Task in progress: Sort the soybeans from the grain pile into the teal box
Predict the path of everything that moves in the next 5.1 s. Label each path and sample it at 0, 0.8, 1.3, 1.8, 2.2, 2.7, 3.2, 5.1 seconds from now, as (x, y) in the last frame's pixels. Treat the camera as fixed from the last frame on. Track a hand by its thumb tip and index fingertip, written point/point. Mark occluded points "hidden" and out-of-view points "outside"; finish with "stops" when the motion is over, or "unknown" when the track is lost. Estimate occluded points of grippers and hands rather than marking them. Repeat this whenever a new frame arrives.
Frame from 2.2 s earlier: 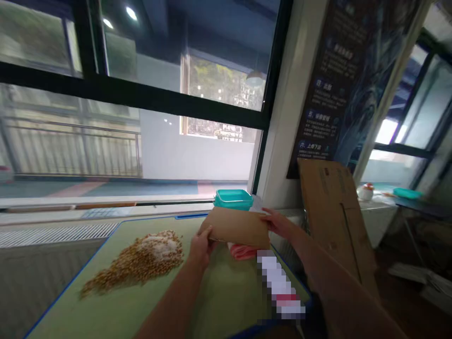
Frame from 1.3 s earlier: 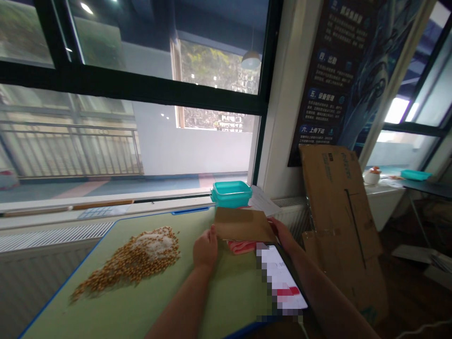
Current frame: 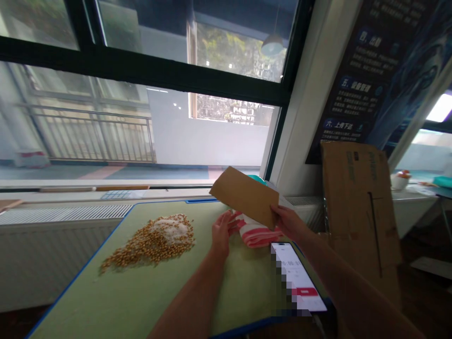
brown cardboard sheet: (246, 196) (235, 214) (229, 213) (229, 212) (230, 211) (226, 216) (120, 235) (307, 306)
teal plastic box: (257, 179) (242, 183) (240, 179) (246, 175) (243, 165) (276, 172) (263, 317) hidden
left hand: (229, 212)/(232, 211) (232, 225)/(234, 220) (229, 223)/(231, 219) unknown
right hand: (271, 206)/(266, 205) (256, 191)/(253, 190) (251, 186)/(251, 188) (255, 180)/(255, 181) (254, 173)/(254, 172) (292, 184)/(291, 181) (273, 244)/(270, 233) outside

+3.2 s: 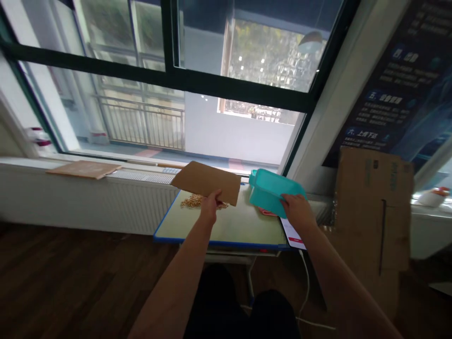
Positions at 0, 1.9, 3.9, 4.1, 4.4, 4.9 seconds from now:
brown cardboard sheet: (207, 183) (292, 223) (190, 176) stops
teal plastic box: (275, 193) hidden (135, 228) (142, 222) (148, 217) (141, 219)
right hand: (281, 201)/(280, 198) (310, 257)/(308, 246) (205, 179)/(200, 177) (204, 180)/(198, 177) (205, 179)/(201, 178) (204, 169)/(203, 167)

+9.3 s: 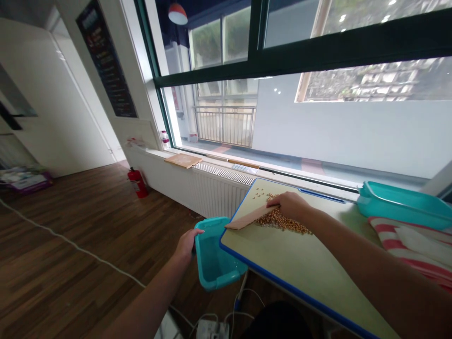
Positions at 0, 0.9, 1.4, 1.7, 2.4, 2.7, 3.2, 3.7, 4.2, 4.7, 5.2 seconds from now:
brown cardboard sheet: (251, 218) (250, 231) (251, 237) (250, 239) (245, 249) (244, 250) (266, 221) outside outside outside outside
teal plastic box: (219, 254) (234, 282) (235, 280) (239, 288) (236, 294) (236, 294) (237, 291) (241, 293) (245, 299) (244, 297) (251, 307)
pile of soybeans and white grains: (281, 219) (274, 220) (278, 210) (279, 213) (275, 220) (274, 221) (282, 223) stops
left hand: (202, 231)/(201, 233) (209, 255)/(205, 261) (209, 256)/(207, 268) (212, 260)/(212, 276) (207, 265)/(212, 276) (206, 266)/(211, 279) (208, 268)/(212, 281) (212, 272)/(217, 286) (216, 276)/(223, 287) (217, 281)/(219, 293) (222, 291)/(223, 302)
right hand: (283, 208)/(266, 206) (285, 219)/(268, 217) (288, 225)/(270, 222) (286, 229)/(269, 225) (283, 234)/(265, 231) (283, 234)/(265, 233) (319, 232)/(298, 221) outside outside/(409, 299) outside outside

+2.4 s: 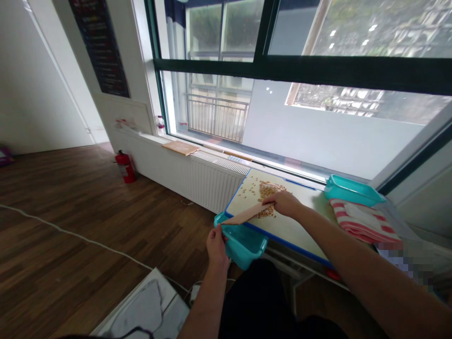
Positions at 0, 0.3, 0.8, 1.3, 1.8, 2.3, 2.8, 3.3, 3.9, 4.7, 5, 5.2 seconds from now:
brown cardboard sheet: (246, 215) (246, 216) (265, 193) (356, 245) (337, 254) (349, 255) (328, 248) (326, 241) (308, 229) (283, 224) (279, 225) (276, 226)
teal plastic box: (242, 242) (241, 242) (242, 240) (244, 242) (247, 245) (246, 244) (252, 249) (248, 247) stops
left hand: (220, 224)/(222, 233) (219, 225)/(222, 234) (221, 226)/(223, 236) (223, 229)/(226, 239) (227, 231)/(231, 239) (227, 235)/(228, 243) (232, 240)/(231, 248) (230, 238)/(229, 246) (232, 238)/(231, 246) (228, 236)/(227, 244) (230, 237)/(230, 245) (231, 237)/(230, 245)
right hand: (275, 203)/(262, 203) (275, 203)/(262, 204) (300, 198)/(287, 193) (372, 259)/(384, 240) (355, 270)/(342, 229) (373, 263)/(378, 246) (351, 260)/(352, 243) (343, 253)/(362, 240) (312, 248)/(314, 245) (286, 245)/(289, 236) (282, 245)/(285, 236) (278, 249)/(281, 235)

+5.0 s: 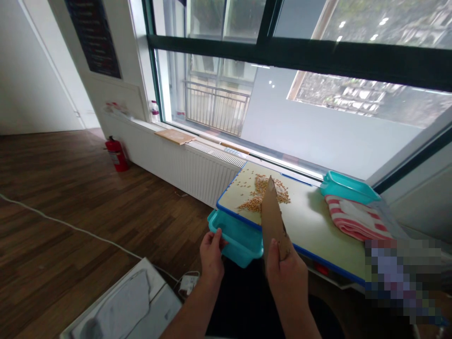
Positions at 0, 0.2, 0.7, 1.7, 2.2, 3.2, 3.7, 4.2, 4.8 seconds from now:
brown cardboard sheet: (273, 219) (269, 220) (263, 222) (267, 221) (246, 166) (259, 151) (251, 157) (249, 161) (249, 164)
teal plastic box: (237, 238) (237, 238) (232, 236) (230, 233) (227, 231) (220, 225) stops
left hand: (220, 230)/(220, 238) (221, 229)/(220, 238) (218, 229)/(217, 237) (214, 228)/(213, 235) (210, 226)/(207, 233) (201, 222)/(201, 230) unknown
right hand: (274, 240)/(277, 231) (270, 244)/(274, 229) (264, 250)/(268, 232) (270, 250)/(271, 237) (263, 181)/(266, 176) (266, 158)/(269, 157) (264, 157)/(265, 156) (263, 161)/(264, 157) (264, 165)/(263, 160)

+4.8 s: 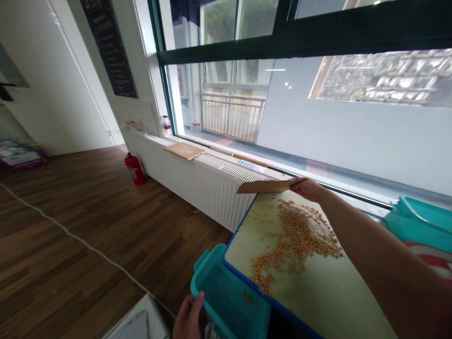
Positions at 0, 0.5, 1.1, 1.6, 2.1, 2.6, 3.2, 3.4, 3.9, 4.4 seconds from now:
brown cardboard sheet: (268, 186) (268, 192) (269, 202) (270, 209) (269, 220) (271, 235) (273, 253) (274, 260) (274, 272) (278, 286)
teal plastic box: (230, 297) (232, 300) (241, 312) (240, 316) (238, 320) outside outside outside outside outside
pile of soybeans and white grains: (297, 239) (297, 238) (297, 239) (295, 242) (295, 245) (298, 253) (302, 263) (310, 263) (311, 264) (304, 244)
left hand: (204, 292)/(199, 303) (205, 294)/(202, 305) (212, 299)/(209, 310) (209, 301)/(207, 312) (208, 308)/(205, 318) (216, 319)/(215, 326) (221, 332)/(219, 338) (226, 336)/outside (228, 338)/outside outside
right hand: (291, 189)/(289, 181) (294, 191)/(293, 183) (294, 196)/(296, 191) (296, 201)/(298, 199) (298, 207)/(298, 206) (303, 219)/(304, 217) (307, 228)/(310, 230) (310, 232)/(311, 235) (313, 240)/(313, 241) (315, 251)/(314, 249)

